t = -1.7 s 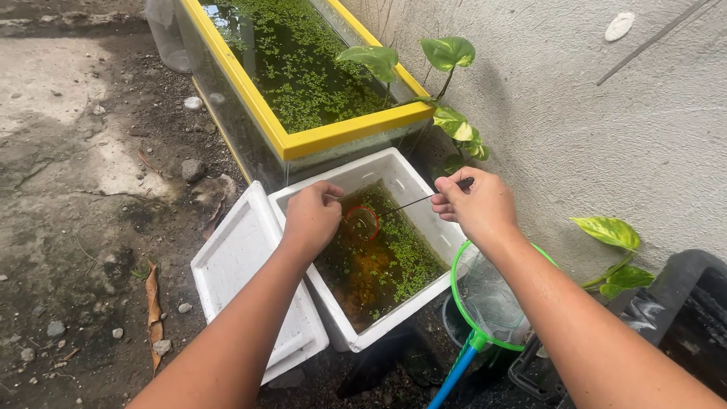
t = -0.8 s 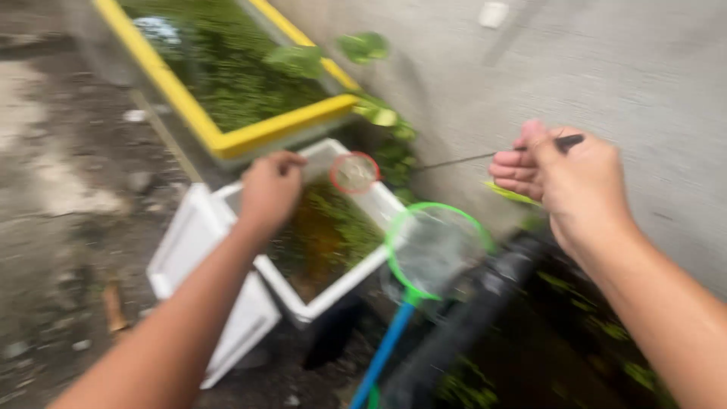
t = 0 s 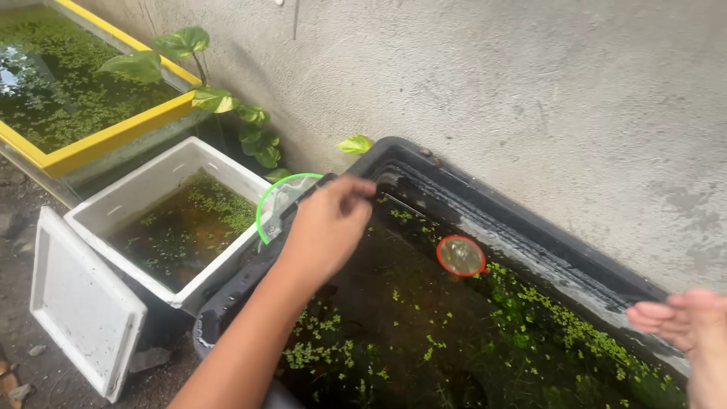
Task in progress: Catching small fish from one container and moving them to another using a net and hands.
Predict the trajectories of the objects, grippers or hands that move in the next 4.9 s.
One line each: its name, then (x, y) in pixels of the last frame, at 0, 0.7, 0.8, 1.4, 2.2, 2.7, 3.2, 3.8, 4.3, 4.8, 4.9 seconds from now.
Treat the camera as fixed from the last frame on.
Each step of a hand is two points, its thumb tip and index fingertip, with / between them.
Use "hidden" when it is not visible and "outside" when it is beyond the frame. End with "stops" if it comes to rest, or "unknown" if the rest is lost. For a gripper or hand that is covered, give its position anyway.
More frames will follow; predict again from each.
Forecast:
small red-rimmed fish net with thin black handle: (461, 256) (494, 278) (496, 279) (511, 273) (501, 276) (485, 279) (452, 283) (377, 262) (377, 273) (376, 296) (372, 298)
left hand: (361, 202)/(365, 188) (353, 274)/(358, 266) (353, 273)/(359, 265) (352, 263)/(359, 247) (336, 245)/(350, 225) (336, 245)/(351, 229) (339, 248)/(354, 232) (338, 244)/(344, 229) (342, 239)/(348, 224) (340, 232)/(339, 221) (340, 232)/(339, 222)
right hand: (708, 292)/(672, 301) (726, 331)/(700, 347) outside/(706, 349) outside outside/(717, 352) (721, 336)/(698, 349) (680, 335)/(656, 350) (522, 249)/(513, 260) unknown

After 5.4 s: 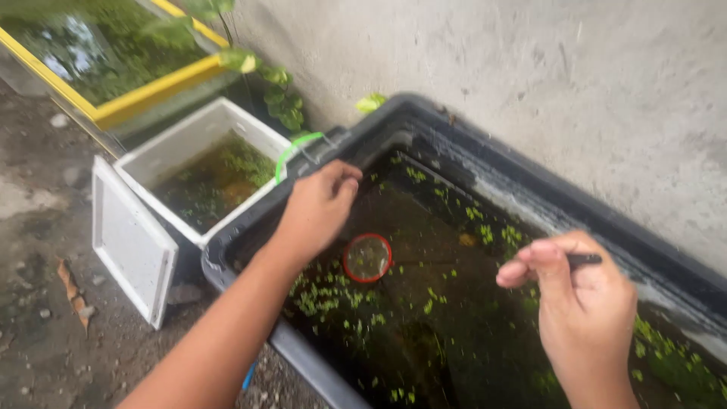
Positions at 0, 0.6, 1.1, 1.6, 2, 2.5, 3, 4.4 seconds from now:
small red-rimmed fish net with thin black handle: (368, 258) (410, 247) (444, 282) (461, 316) (484, 332) (498, 352) (483, 313) (434, 225)
left hand: (351, 181)/(352, 175) (355, 184)/(358, 177) (358, 191)/(360, 180) (357, 195)/(361, 183) (357, 196)/(360, 184) (355, 196)/(360, 184) (356, 198)/(359, 186) (378, 231)/(383, 200)
right hand: (539, 244)/(526, 254) (616, 235)/(596, 250) (662, 235)/(636, 264) (621, 242)/(613, 267) (628, 248)/(623, 277) (635, 251)/(633, 283) (669, 244)/(652, 276) (621, 243)/(599, 254)

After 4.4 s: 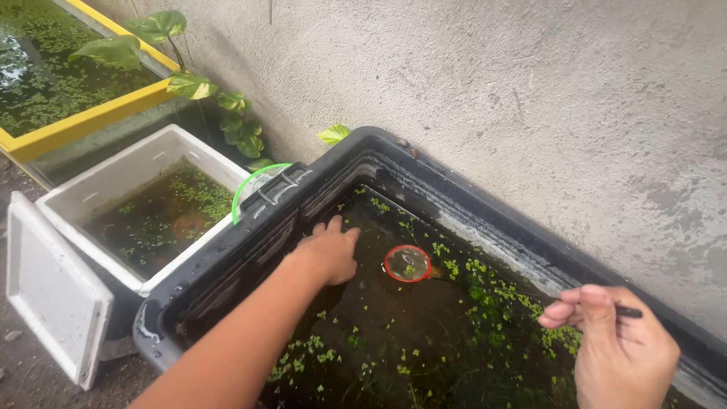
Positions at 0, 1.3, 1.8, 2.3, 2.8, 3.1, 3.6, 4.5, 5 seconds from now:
small red-rimmed fish net with thin black handle: (407, 264) (378, 226) (361, 228) (361, 232) (368, 237) (386, 247) (369, 274) (297, 311) (323, 306)
right hand: (591, 284)/(570, 293) (501, 251)/(488, 254) (455, 241)/(449, 243) (456, 241)/(448, 244) (473, 246)/(462, 250) (512, 270)/(499, 272) (544, 314)/(529, 315) (449, 320)/(440, 323) (441, 320)/(437, 323)

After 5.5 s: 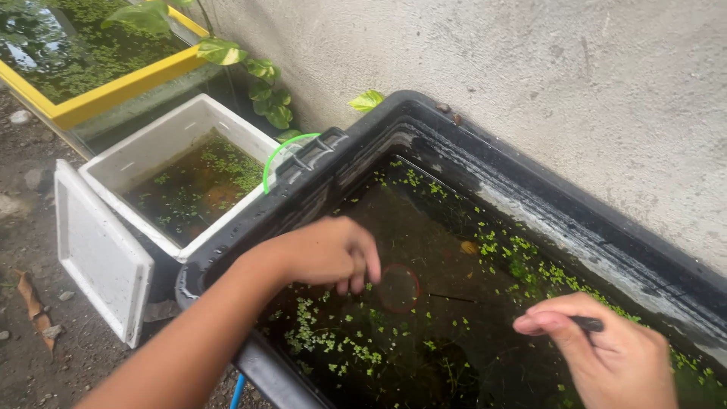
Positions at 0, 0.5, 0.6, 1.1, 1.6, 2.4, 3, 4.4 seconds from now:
small red-rimmed fish net with thin black handle: (399, 289) (435, 288) (425, 303) (367, 378) (402, 370) (426, 367) (424, 364) (439, 368)
left hand: (354, 263)/(369, 270) (328, 339)/(353, 359) (327, 329)/(356, 345) (334, 310)/(370, 314) (335, 296)/(368, 306) (343, 290)/(366, 304) (342, 287)/(366, 301) (344, 286)/(368, 295)
right hand: (543, 313)/(534, 315) outside/(703, 371) outside/(691, 386) outside (580, 392)/(578, 400) (624, 379)/(607, 389) (623, 373)/(608, 382) (633, 368)/(615, 375)

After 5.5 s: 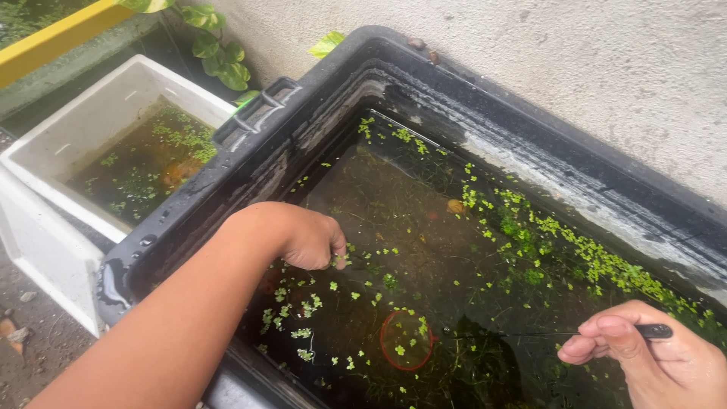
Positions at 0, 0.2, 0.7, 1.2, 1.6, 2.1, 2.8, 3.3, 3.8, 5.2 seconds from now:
small red-rimmed fish net with thin black handle: (407, 340) (403, 341) (388, 346) (375, 352) (382, 351) (376, 366) (388, 352) (411, 327) (451, 302) (603, 288)
left hand: (305, 262)/(338, 267) (304, 262)/(338, 268) (302, 262)/(338, 270) (307, 261)/(341, 267) (310, 261)/(338, 262) (321, 257)/(333, 261) (332, 236)/(335, 235) (346, 223)/(334, 223) (330, 235)/(336, 227) (495, 370)/(502, 371)
right hand: (612, 319)/(595, 326) (608, 319)/(590, 326) (582, 328)/(567, 333) (560, 334)/(546, 340) (582, 326)/(565, 333) (629, 312)/(601, 328) (692, 317)/(646, 330) outside/(697, 348) outside outside

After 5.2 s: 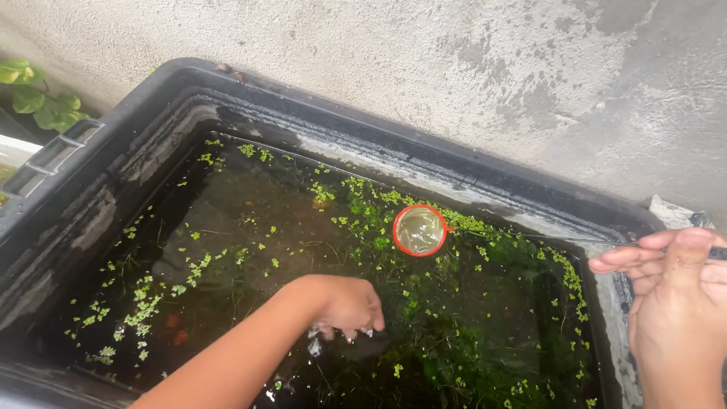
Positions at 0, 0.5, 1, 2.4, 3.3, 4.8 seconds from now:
small red-rimmed fish net with thin black handle: (420, 231) (406, 237) (404, 243) (400, 251) (387, 271) (373, 288)
left hand: (363, 328)/(378, 328) (316, 316)/(336, 290) (291, 293)/(306, 260) (346, 340)/(362, 333) (297, 313)/(308, 301) (326, 354)/(333, 331)
right hand: (704, 230)/(655, 253) (674, 231)/(629, 251) (666, 227)/(623, 248) (643, 223)/(605, 246) (596, 228)/(567, 243) (572, 239)/(542, 251)

